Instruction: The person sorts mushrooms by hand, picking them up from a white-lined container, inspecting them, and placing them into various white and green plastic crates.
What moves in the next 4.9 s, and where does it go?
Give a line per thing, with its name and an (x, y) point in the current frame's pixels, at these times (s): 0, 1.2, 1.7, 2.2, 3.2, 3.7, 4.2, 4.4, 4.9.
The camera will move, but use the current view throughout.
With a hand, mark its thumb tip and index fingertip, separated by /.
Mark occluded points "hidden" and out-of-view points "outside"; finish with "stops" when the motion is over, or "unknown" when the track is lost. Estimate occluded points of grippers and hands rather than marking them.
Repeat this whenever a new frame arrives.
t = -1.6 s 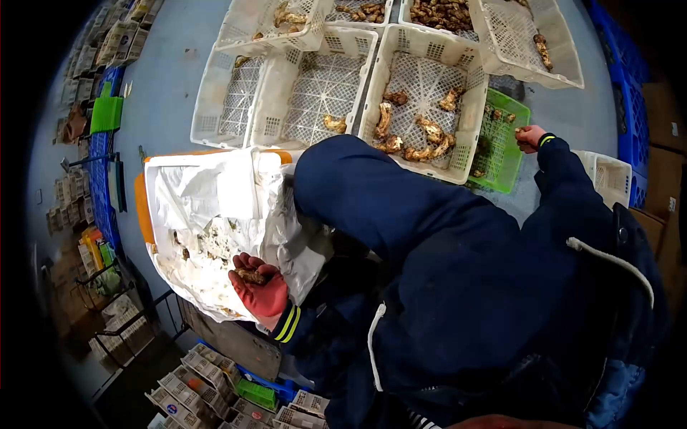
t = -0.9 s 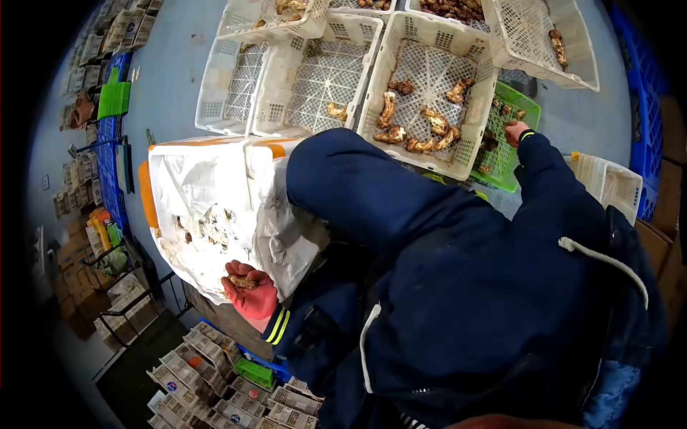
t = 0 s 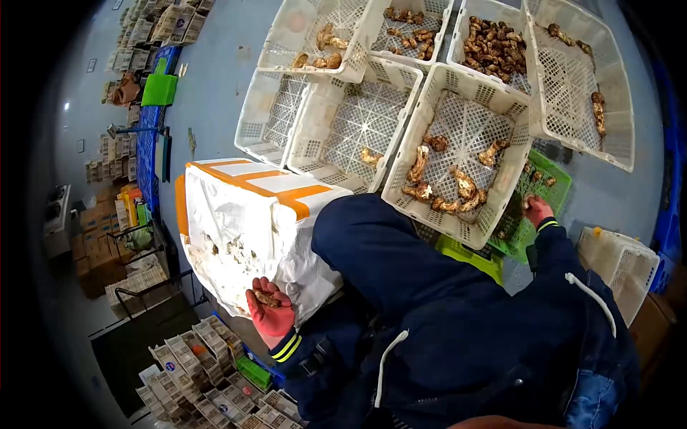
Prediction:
long brown mushroom: (266, 298) (264, 313) (258, 324) (286, 334) (296, 311) (312, 324) (331, 308) (374, 302) (349, 323)
small green plastic basket: hidden hidden hidden hidden hidden hidden (540, 377) (540, 377) (527, 371)
small brown mushroom: (526, 204) (517, 254) (516, 178) (233, 290) (546, 115) (482, 149) (539, 285) (515, 328) hidden
left hand: (248, 292)/(255, 279) (248, 307)/(254, 297) (242, 323)/(245, 313) (277, 336)/(273, 323) (278, 312)/(280, 303) (273, 328)/(282, 316) (304, 289)/(331, 286) (342, 299)/(376, 299) (328, 306)/(363, 308)
right hand: (526, 196)/(524, 192) (521, 239)/(519, 232) (521, 160)/(511, 151) (222, 296)/(222, 277) (546, 94)/(534, 76) (489, 143)/(475, 128) (537, 289)/(538, 273) (517, 325)/(521, 316) (517, 351)/(522, 353)

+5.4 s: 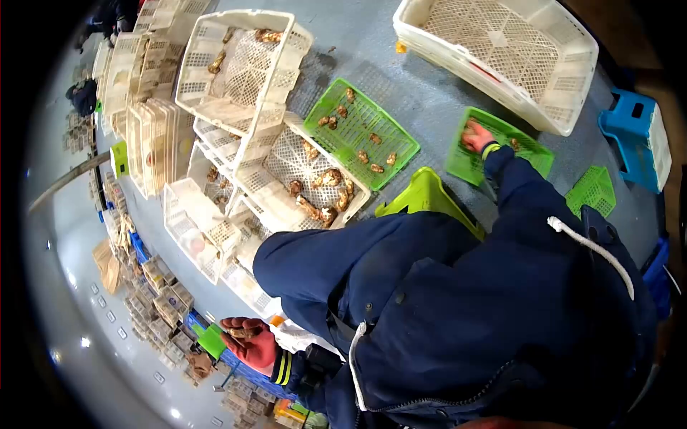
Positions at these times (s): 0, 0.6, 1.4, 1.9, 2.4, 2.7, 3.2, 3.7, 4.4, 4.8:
small green plastic basket: (498, 153) (456, 152) stops
small brown mushroom: hidden (493, 122) (423, 142) (487, 112) (473, 137) (459, 141) (417, 144) (414, 150) (353, 138) hidden
stubby brown and white mushroom: (436, 118) (436, 118) (436, 118) (436, 118) (436, 118) (436, 118) (436, 118) (436, 118) (421, 124) (326, 121)
right hand: (464, 135)/(461, 121) (489, 117)/(486, 103) (419, 129)/(411, 124) (484, 98)/(478, 94) (468, 123)/(464, 121) (452, 132)/(448, 126) (408, 131)/(403, 128) (414, 156)/(403, 140) (411, 125)/(409, 116) (438, 114)/(442, 115)

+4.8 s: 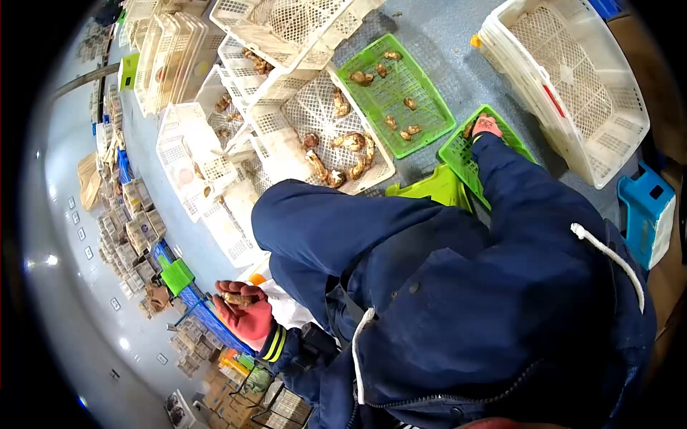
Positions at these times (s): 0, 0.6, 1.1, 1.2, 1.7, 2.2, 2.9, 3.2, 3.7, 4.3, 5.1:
small brown mushroom: (469, 131) (453, 129) (468, 131) (468, 131) (471, 132) (448, 119) (406, 102) hidden hidden hidden hidden
small tapered brown mushroom: (512, 153) (512, 153) (512, 153) (512, 153) (512, 153) (512, 153) (512, 153) (512, 153) (512, 153) (510, 151) (423, 112)
small round-capped mushroom: hidden hidden hidden hidden hidden hidden hidden (407, 97) (499, 78) (465, 144) (465, 144)
left hand: (216, 296)/(218, 284) (216, 294)/(217, 281) (217, 298)/(217, 285) (218, 297)/(218, 283) (218, 298)/(218, 286) (217, 301)/(217, 290) (222, 308)/(221, 295) (227, 308)/(225, 295) (220, 294)/(221, 282) (224, 309)/(224, 297) (224, 311)/(224, 300)
right hand: (482, 118)/(484, 120) (466, 131)/(467, 123) (473, 128)/(477, 120) (478, 134)/(480, 124) (471, 123)/(476, 119) (455, 122)/(443, 106) (402, 101)/(411, 93) (402, 99)/(410, 89) (501, 77)/(492, 61) (512, 152)/(511, 141) (429, 112)/(427, 110)

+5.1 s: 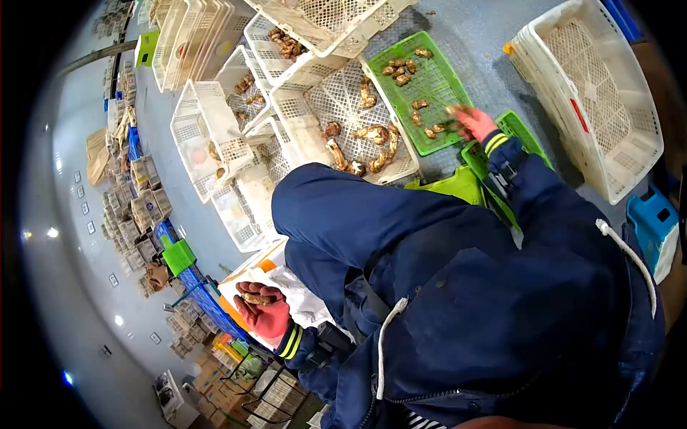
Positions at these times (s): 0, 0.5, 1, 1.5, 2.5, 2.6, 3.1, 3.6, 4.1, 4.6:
long brown mushroom: (258, 298) (260, 306) (259, 296) (258, 301) (241, 289) (237, 293) (240, 318) (250, 270) (336, 142) hidden
left hand: (236, 298)/(236, 286) (240, 305)/(241, 293) (239, 294)/(240, 281) (237, 300)/(238, 290) (222, 311)/(218, 281) (222, 314)/(216, 286) (265, 349)/(256, 336) (295, 372)/(286, 362) (288, 350)/(282, 342) (298, 350)/(291, 342)
right hand: (460, 112)/(457, 110) (424, 125)/(428, 126) (477, 126)/(479, 114) (551, 155)/(555, 147) (283, 107)/(277, 103) (224, 199)/(217, 194) (237, 321)/(232, 319) (244, 271)/(240, 269) (322, 138)/(316, 137) (265, 56)/(265, 64)

